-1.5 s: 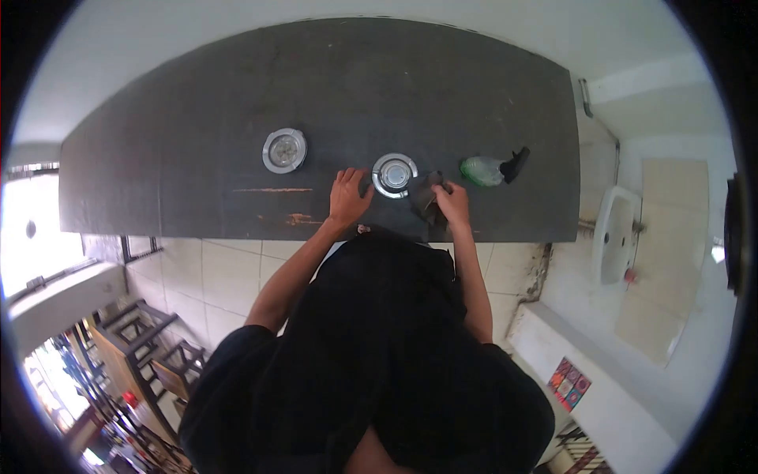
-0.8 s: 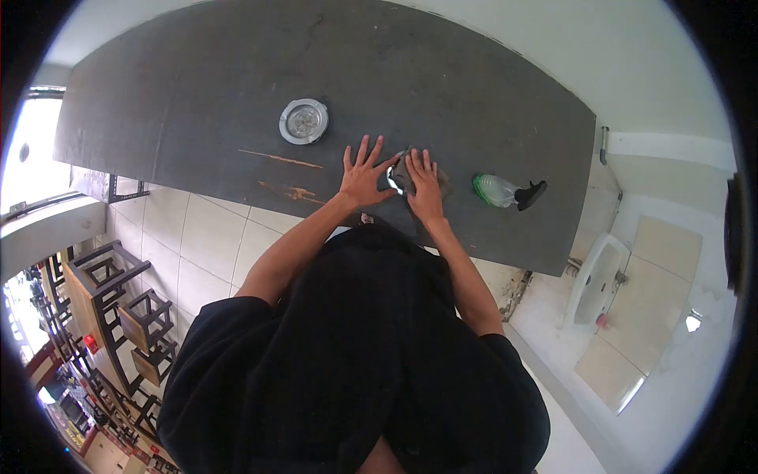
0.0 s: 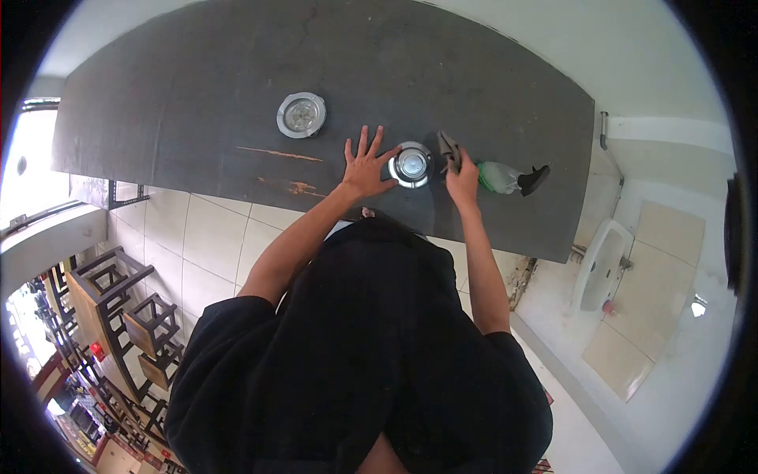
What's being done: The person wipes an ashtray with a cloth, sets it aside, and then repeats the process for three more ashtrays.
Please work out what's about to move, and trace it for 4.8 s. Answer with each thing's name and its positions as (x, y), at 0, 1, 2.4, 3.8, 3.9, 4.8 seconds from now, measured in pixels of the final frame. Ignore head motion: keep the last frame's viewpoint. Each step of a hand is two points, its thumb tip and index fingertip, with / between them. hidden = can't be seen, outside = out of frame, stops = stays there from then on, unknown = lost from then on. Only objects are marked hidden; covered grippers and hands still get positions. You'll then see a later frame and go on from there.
dark grey cloth: (449, 153) (422, 203) (425, 163) (416, 179) (415, 180) (421, 172)
right hand: (445, 167)/(450, 144) (430, 197)/(432, 183) (429, 167)/(423, 145) (398, 190)/(389, 178) (396, 192)/(389, 180) (427, 185)/(426, 158)

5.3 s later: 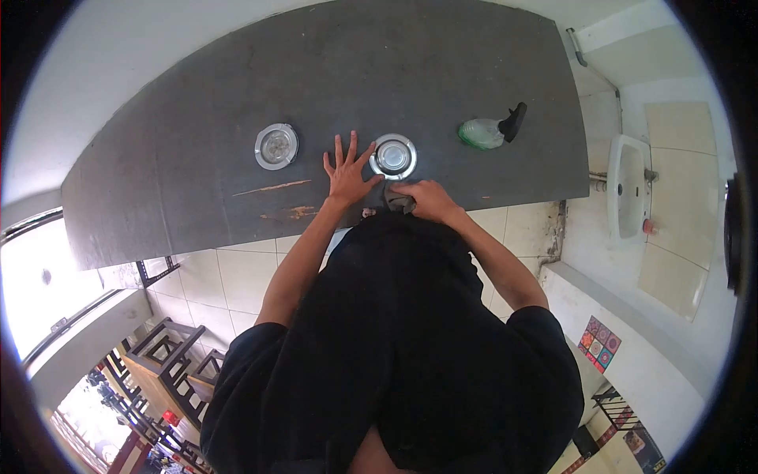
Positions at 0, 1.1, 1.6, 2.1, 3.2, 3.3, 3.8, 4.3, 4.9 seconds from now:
dark grey cloth: (398, 198) (417, 158) (401, 151) (415, 147) (407, 162) (409, 166) (433, 174) (415, 168) (412, 157)
left hand: (381, 179)/(374, 144) (379, 181)/(374, 144) (380, 180)/(372, 145) (381, 180)/(370, 146) (377, 181)/(374, 154) (377, 181)/(374, 152) (380, 181)/(370, 152) (391, 191)/(387, 151) (387, 188)/(379, 151)
right hand: (412, 205)/(396, 182) (428, 171)/(410, 151) (409, 158)/(395, 138) (421, 154)/(413, 135) (401, 182)/(381, 166) (408, 190)/(384, 176) (444, 188)/(421, 178) (423, 176)/(412, 151) (422, 161)/(412, 144)

